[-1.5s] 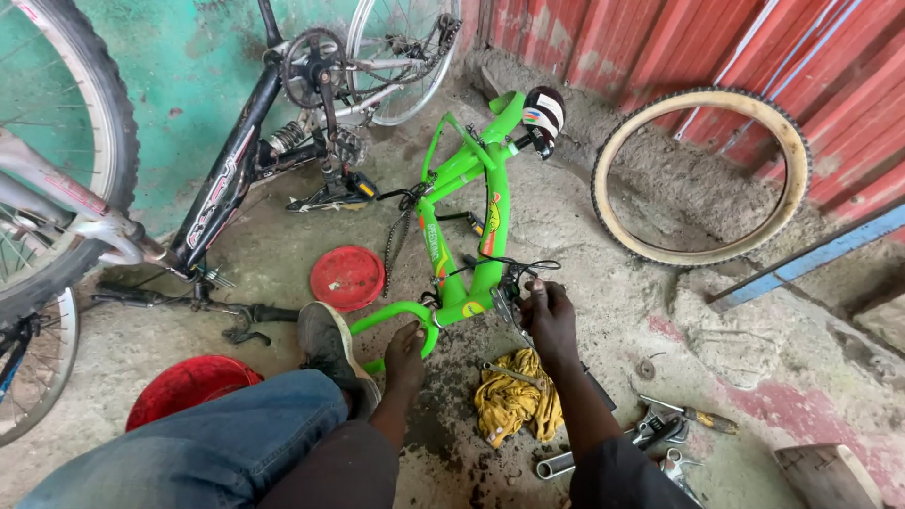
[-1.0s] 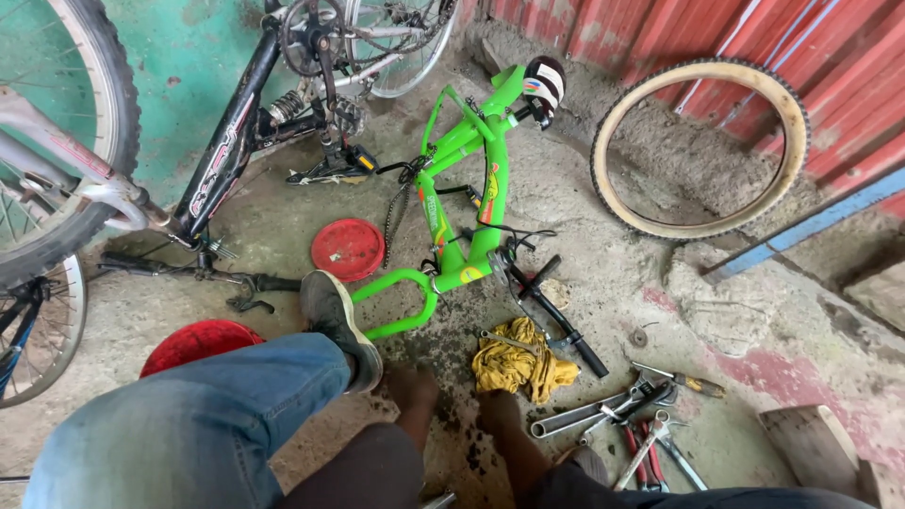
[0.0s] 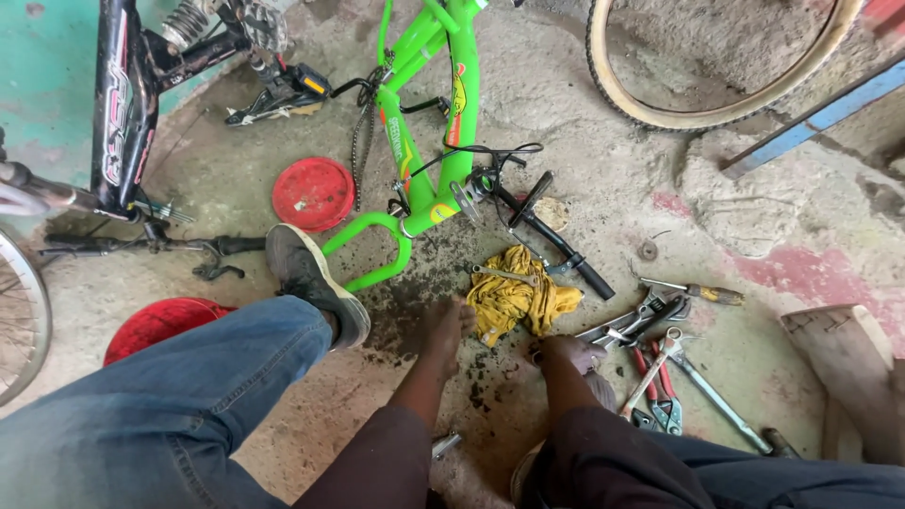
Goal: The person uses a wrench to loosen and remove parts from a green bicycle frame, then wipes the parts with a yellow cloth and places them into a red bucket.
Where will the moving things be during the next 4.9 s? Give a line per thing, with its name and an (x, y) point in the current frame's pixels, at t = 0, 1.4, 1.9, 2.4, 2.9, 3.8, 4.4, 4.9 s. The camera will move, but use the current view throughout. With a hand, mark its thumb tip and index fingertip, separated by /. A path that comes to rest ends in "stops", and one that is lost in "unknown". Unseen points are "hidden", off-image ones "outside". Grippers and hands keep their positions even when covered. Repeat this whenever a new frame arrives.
large adjustable wrench: (605, 334) (370, 481) (469, 431) (478, 462) (475, 475) (472, 435) (558, 289) (537, 140)
green bicycle frame: (428, 130) (428, 130) (428, 130) (428, 130) (428, 130) (428, 130) (424, 105) (425, 110)
left hand: (469, 302)/(451, 312) (469, 242)/(460, 278) (482, 254)/(494, 247) (478, 265)/(488, 258) (461, 264)/(478, 265) (471, 264)/(482, 256) (455, 171)/(453, 168) (450, 162)/(463, 174)
right hand: (565, 339)/(592, 356) (501, 303)/(503, 333) (507, 278)/(480, 312) (517, 274)/(488, 305) (496, 280)/(474, 321) (501, 273)/(483, 305) (503, 234)/(486, 283) (508, 195)/(518, 242)

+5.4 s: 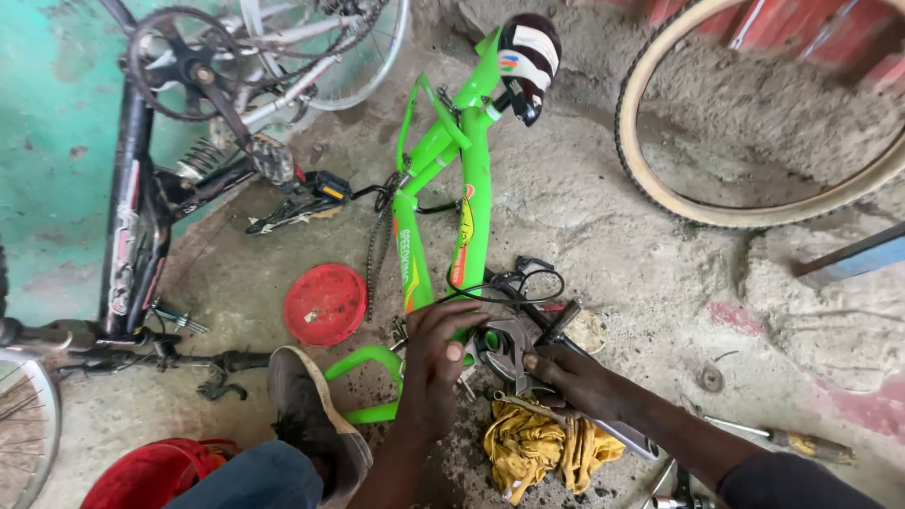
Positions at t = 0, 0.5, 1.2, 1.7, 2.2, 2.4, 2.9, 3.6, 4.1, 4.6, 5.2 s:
large adjustable wrench: (568, 397) (565, 402) (557, 438) (582, 468) (592, 478) (598, 470) (584, 462) (508, 453) (538, 455) (556, 407) (574, 435)
left hand: (455, 344)/(488, 318) (450, 334)/(486, 309) (450, 339)/(485, 312) (453, 342)/(485, 316) (453, 344)/(485, 316) (454, 343)/(488, 317) (454, 341)/(486, 314) (456, 340)/(493, 317) (403, 359)/(419, 328) (406, 333)/(426, 320) (421, 361)/(408, 330)
right hand: (526, 358)/(546, 385) (522, 359)/(538, 388) (529, 393)/(542, 429) (534, 417)/(538, 459) (542, 421)/(562, 465) (539, 411)/(563, 454) (536, 393)/(544, 430) (496, 386)/(479, 434) (511, 397)/(505, 429) (517, 372)/(513, 394) (532, 380)/(537, 413)

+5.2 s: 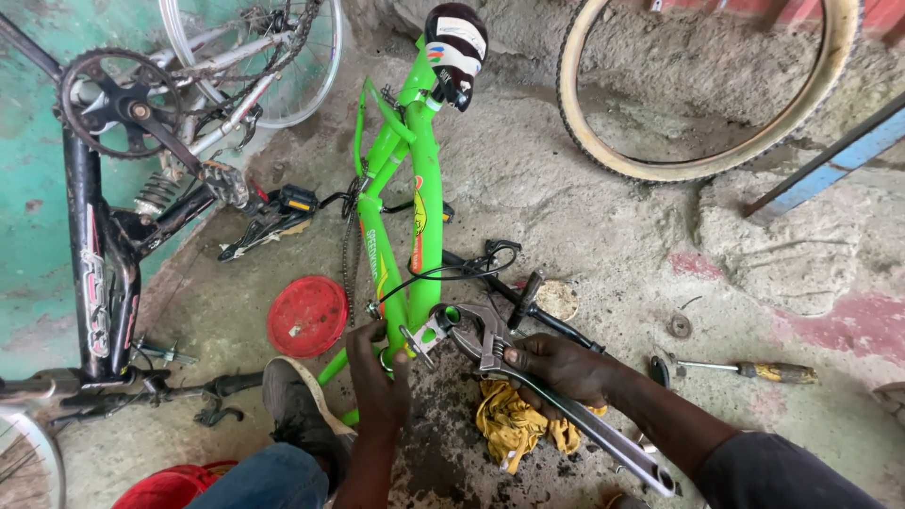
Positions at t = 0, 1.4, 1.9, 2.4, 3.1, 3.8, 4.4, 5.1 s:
large adjustable wrench: (552, 396) (510, 310) (582, 374) (521, 421) (517, 415) (539, 376) (553, 322) (518, 412)
left hand: (398, 350)/(385, 324) (405, 369)/(397, 358) (406, 361)/(400, 353) (415, 352)/(401, 355) (412, 357)/(404, 351) stops
right hand: (506, 351)/(515, 381) (494, 335)/(501, 326) (524, 365)/(523, 357) (480, 393)/(482, 390) (475, 388)/(501, 399) (487, 372)/(493, 369) (524, 348)/(518, 330) (487, 394)/(494, 397)

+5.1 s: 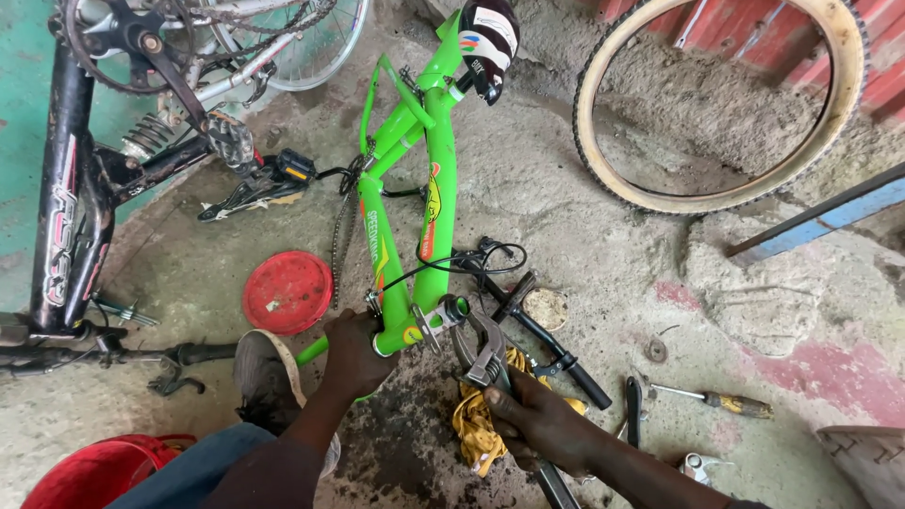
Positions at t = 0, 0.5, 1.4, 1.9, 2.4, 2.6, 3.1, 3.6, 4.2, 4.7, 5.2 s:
large adjustable wrench: (515, 414) (531, 398) (534, 262) (537, 399) (508, 405) (504, 409) (496, 263) (563, 397) (508, 409) (540, 360) (489, 236)
right hand: (486, 393)/(492, 397) (489, 373)/(487, 375) (519, 274)/(525, 280) (497, 382)/(500, 385) (469, 366)/(487, 383) (465, 373)/(490, 386) (494, 288)/(491, 280) (526, 359)/(514, 338) (481, 358)/(495, 403) (491, 370)/(486, 332) (475, 254)/(474, 251)

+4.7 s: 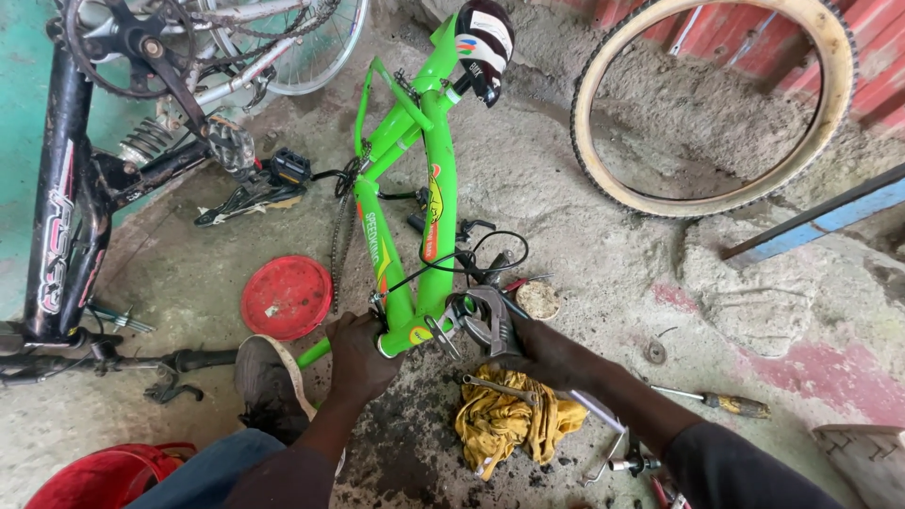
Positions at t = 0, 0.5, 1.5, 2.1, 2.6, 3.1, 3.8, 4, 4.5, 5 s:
large adjustable wrench: (544, 365) (493, 242) (616, 363) (616, 363) (631, 362) (638, 362) (578, 403) (563, 405) (539, 393) (537, 331)
right hand: (496, 375)/(490, 337) (478, 260)/(478, 257) (441, 280)/(468, 317) (450, 296)/(471, 306) (452, 301)/(475, 308) (605, 364)/(616, 339) (555, 374)/(545, 404) (527, 367)/(540, 396) (505, 357)/(527, 392) (512, 345)/(510, 335)

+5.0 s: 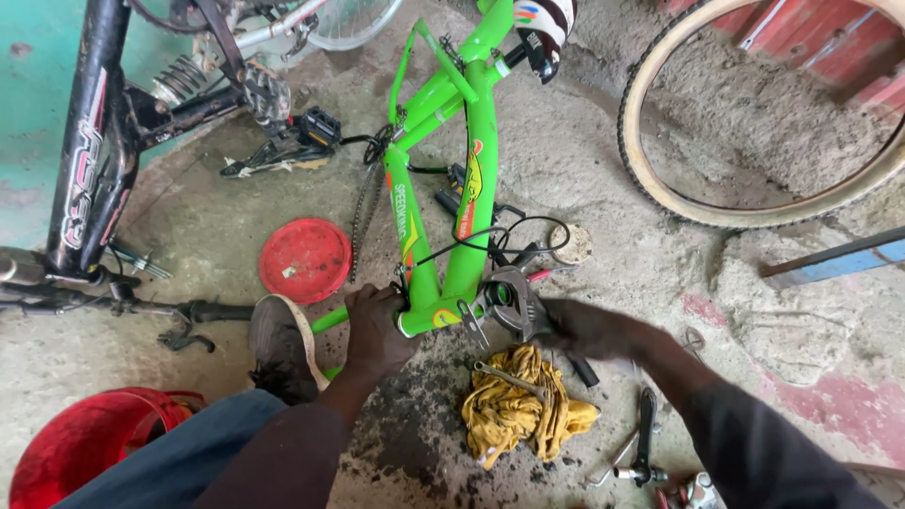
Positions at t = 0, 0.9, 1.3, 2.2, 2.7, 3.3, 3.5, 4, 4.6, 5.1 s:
large adjustable wrench: (566, 328) (579, 410) (572, 393) (567, 370) (553, 295) (685, 399) (693, 415) (587, 418) (561, 392) (545, 307)
right hand: (538, 339)/(535, 329) (548, 373)/(544, 390) (534, 365)/(534, 380) (529, 344)/(530, 355) (534, 306)/(529, 295) (613, 359)/(618, 352) (605, 377)/(608, 375) (538, 360)/(532, 365) (516, 360)/(500, 363) (524, 318)/(514, 302)

